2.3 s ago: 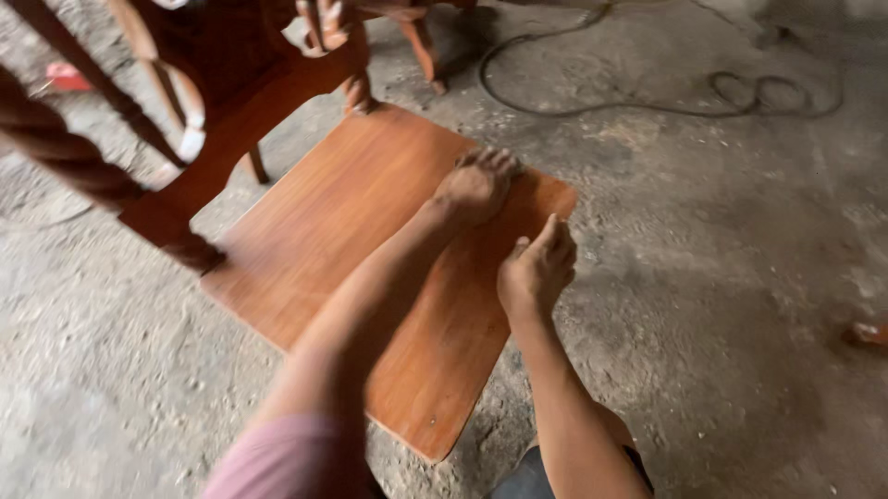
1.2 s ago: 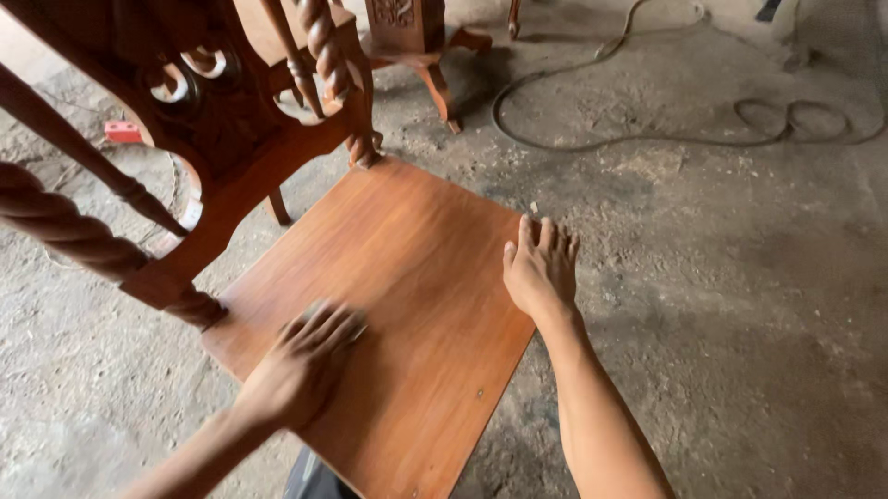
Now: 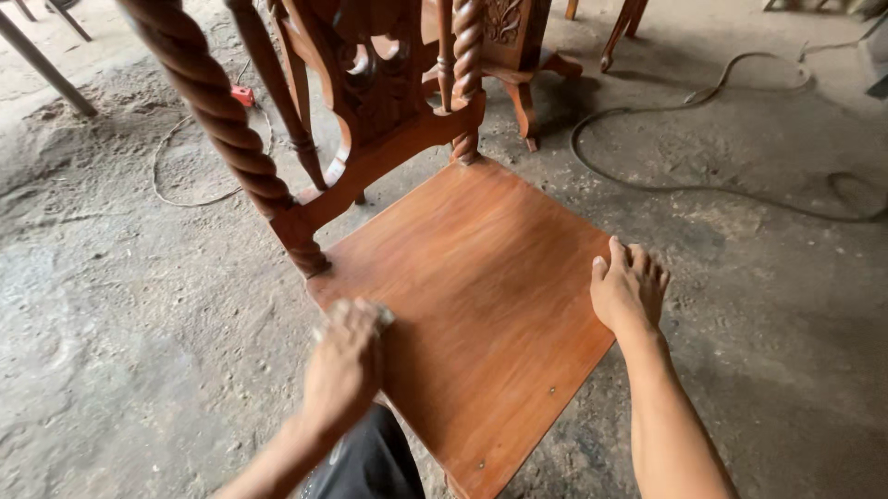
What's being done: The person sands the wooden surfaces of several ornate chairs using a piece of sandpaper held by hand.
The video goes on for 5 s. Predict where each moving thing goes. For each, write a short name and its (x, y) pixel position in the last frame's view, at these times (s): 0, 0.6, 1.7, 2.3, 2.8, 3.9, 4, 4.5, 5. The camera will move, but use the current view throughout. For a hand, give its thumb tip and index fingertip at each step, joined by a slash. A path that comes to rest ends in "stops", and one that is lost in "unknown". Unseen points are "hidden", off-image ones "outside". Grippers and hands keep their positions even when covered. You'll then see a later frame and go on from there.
carved wooden chair: (458, 270) (423, 259) (440, 229) (431, 240) (417, 237) (453, 264) (454, 257) (455, 273) (453, 262)
gray piece of sandpaper: (364, 319) (459, 284) (414, 243) (513, 165) (489, 189) (546, 319) (518, 342) (491, 315) (653, 312)
left hand: (368, 343)/(368, 307) (303, 267)/(284, 253) (307, 145)/(278, 156) (309, 150)/(276, 157) (306, 146)/(276, 154) (405, 319)/(360, 271) (415, 335)/(379, 285) (376, 340)/(349, 322) (395, 376)/(391, 382)
right hand: (597, 260)/(618, 237) (438, 293)/(435, 277) (446, 224)/(447, 220) (484, 176)/(486, 180) (475, 186)/(477, 184) (539, 354)/(536, 325) (511, 386)/(509, 350) (496, 344)/(488, 323) (639, 313)/(628, 319)

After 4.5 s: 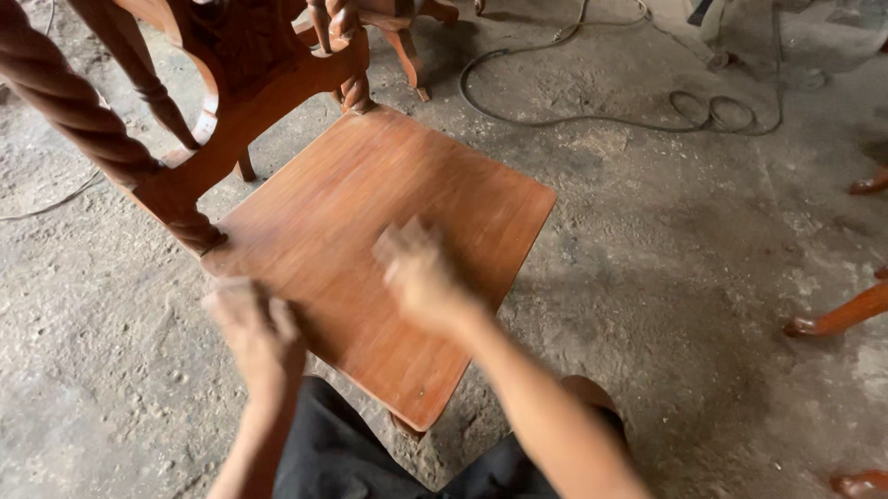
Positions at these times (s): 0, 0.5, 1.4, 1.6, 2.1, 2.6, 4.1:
carved wooden chair: (354, 208) (349, 200) (338, 214) (347, 203) (344, 201) (341, 181) (348, 210)
gray piece of sandpaper: (402, 241) (547, 206) (494, 184) (366, 288) (313, 280) (303, 228) (547, 153)
left hand: (285, 299)/(247, 288) (319, 332)/(318, 340) (322, 313)/(274, 279) (312, 260)/(285, 218) (259, 212)/(237, 177) (253, 199)/(221, 166) (414, 347)/(421, 288)
right hand: (415, 268)/(401, 250) (536, 211)/(528, 219) (463, 230)/(460, 222) (365, 327)/(369, 265) (318, 350)/(311, 277) (319, 259)/(311, 224) (533, 171)/(517, 180)

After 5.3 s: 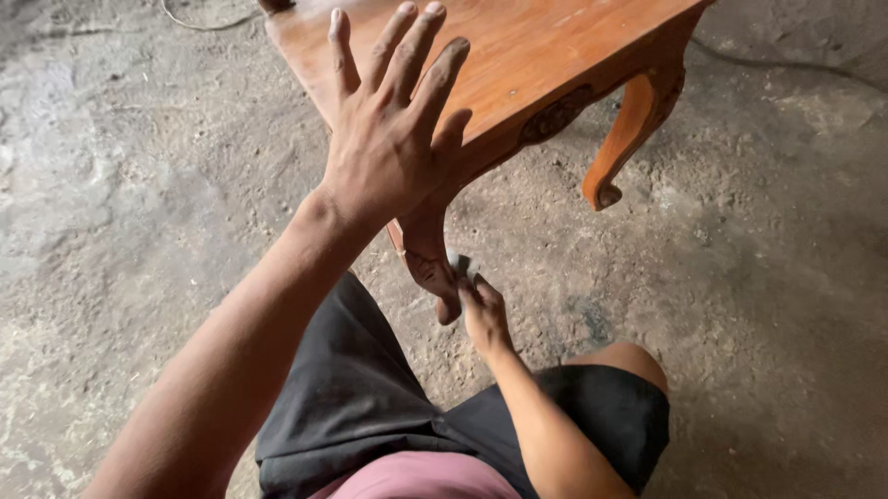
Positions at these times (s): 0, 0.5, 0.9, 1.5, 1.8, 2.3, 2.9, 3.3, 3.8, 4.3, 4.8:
carved wooden chair: (493, 55) (513, 68) (535, 62) outside outside outside outside outside outside stops
gray piece of sandpaper: (461, 268) (469, 295) (446, 246) (480, 288) (582, 206) (654, 88) (752, 27) (498, 179) (539, 97) (658, 160) (660, 183)
left hand: (458, 103)/(458, 31) (469, 84)/(468, 20) (490, 68)/(496, 19) (505, 76)/(511, 9) (492, 85)/(498, 19) (491, 83)/(497, 27) (519, 131)/(501, 19) (519, 84)/outside (544, 120)/outside (537, 128)/outside (546, 155)/(526, 5)
right hand: (461, 261)/(445, 259) (464, 281)/(460, 286) (458, 256)/(439, 251) (494, 294)/(488, 279) (585, 213)/(589, 197) (599, 107)/(584, 97) (725, 26)/(733, 7) (544, 144)/(542, 119) (536, 121)/(530, 102) (653, 158)/(671, 145) (662, 182)/(668, 172)

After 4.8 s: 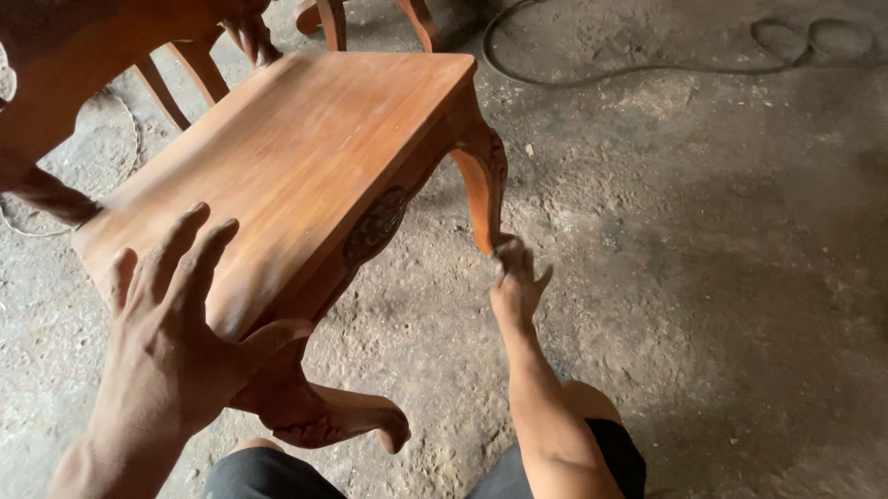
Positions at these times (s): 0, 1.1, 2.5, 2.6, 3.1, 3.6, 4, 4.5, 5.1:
carved wooden chair: (277, 166) (303, 180) (348, 120) (348, 120) (348, 120) (348, 120) (348, 120) outside outside
gray piece of sandpaper: (508, 252) (419, 133) hidden hidden hidden hidden hidden hidden hidden
left hand: (301, 333)/(222, 223) (376, 378)/(331, 285) unknown
right hand: (508, 252)/(510, 240) (435, 139)/(446, 136) unknown

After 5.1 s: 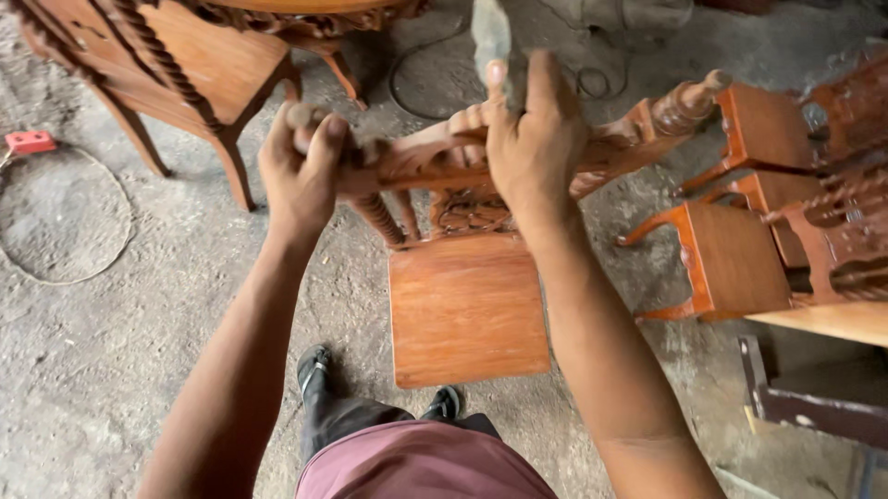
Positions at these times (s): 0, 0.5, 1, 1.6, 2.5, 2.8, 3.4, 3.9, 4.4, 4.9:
carved wooden chair: (465, 256) (514, 253) (513, 268) (512, 274) (512, 274) (512, 274) (512, 274) (519, 286) (520, 241) (522, 235)
gray piece of sandpaper: (493, 39) (702, 55) (737, 122) (501, 401) (671, 488) (727, 439) (642, 324) (690, 187) (550, 205) (519, 202)
left hand: (332, 123)/(326, 129) (545, 116)/(536, 75) (533, 125)/(545, 77) (484, 405)/(502, 368) (658, 497)/(676, 491) (731, 443)/(734, 439) (632, 318)/(640, 325) (705, 202)/(688, 186) (567, 208)/(540, 197) (528, 201)/(510, 188)
right hand: (494, 66)/(507, 79) (709, 57)/(694, 69) (725, 142)/(717, 149) (508, 396)/(517, 391) (686, 489)/(692, 489) (736, 439)/(753, 436) (765, 297)/(773, 284) (810, 140)/(805, 150) (705, 113)/(705, 54) (681, 114)/(687, 77)

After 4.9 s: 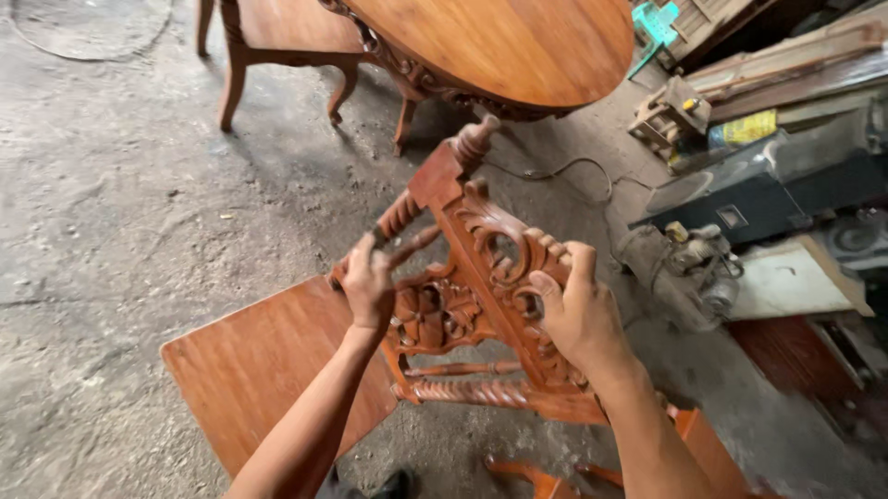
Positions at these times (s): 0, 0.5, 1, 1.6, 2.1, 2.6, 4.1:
carved wooden chair: (409, 326) (370, 344) (385, 349) (404, 361) (405, 353) (405, 347) (458, 404)
gray piece of sandpaper: (376, 241) (451, 361) (522, 386) (580, 324) (558, 317) (543, 310) (590, 304)
left hand: (384, 247)/(380, 223) (447, 370)/(458, 341) (497, 375)/(500, 354) (559, 363)/(572, 331) (554, 338)/(576, 311) (541, 321)/(540, 332) (590, 347)/(584, 336)
right hand: (537, 265)/(568, 240) (551, 328)/(574, 279) (635, 368)/(626, 369) (661, 377)/(648, 375) (675, 375)/(655, 372) (660, 371)/(644, 369) (689, 447)/(686, 414)

